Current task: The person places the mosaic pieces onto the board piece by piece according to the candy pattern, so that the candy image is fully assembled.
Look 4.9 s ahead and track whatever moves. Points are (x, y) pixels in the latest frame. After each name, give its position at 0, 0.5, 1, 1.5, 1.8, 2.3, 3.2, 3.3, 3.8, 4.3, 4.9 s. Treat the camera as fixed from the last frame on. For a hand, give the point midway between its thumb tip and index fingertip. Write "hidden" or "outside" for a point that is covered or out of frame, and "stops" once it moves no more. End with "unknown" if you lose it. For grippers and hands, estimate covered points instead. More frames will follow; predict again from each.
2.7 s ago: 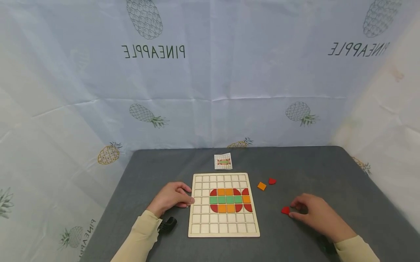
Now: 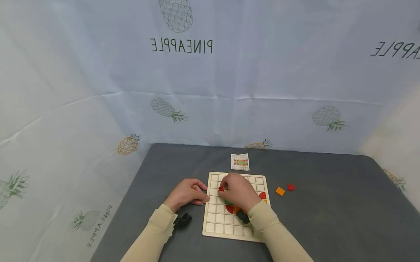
orange square mosaic piece: (280, 191) (280, 191) (280, 191) (279, 191) (280, 191) (280, 190) (257, 189) (246, 190) (223, 198) stops
right hand: (220, 194) (220, 196) (234, 192) (280, 197) (281, 196) (283, 197) (258, 195) (248, 195) (225, 203) (224, 203) (235, 196)

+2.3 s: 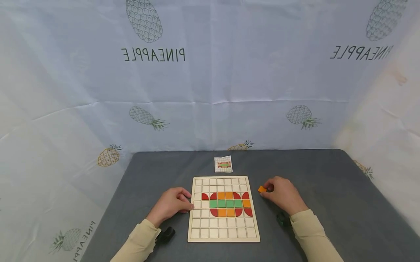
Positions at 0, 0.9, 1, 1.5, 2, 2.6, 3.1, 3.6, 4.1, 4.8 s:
orange square mosaic piece: (262, 189) (239, 190) (228, 192) (207, 202) stops
red quarter-circle mosaic piece: (272, 185) (272, 185) (272, 185) (272, 185) (272, 185) (272, 185) (273, 186) (273, 186) (273, 185) (258, 187)
right hand: (264, 195) (240, 196) (231, 197) (209, 207) (208, 207) (218, 199) (263, 186) (274, 187) (275, 189) (257, 192)

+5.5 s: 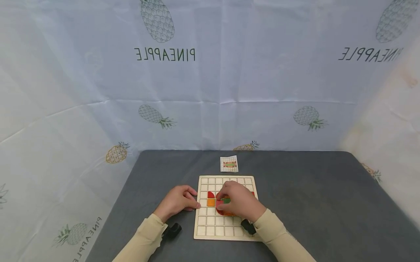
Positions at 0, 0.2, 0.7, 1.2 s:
red quarter-circle mosaic piece: (219, 204) (213, 209) (209, 210) (209, 211)
right hand: (217, 208) (211, 213) stops

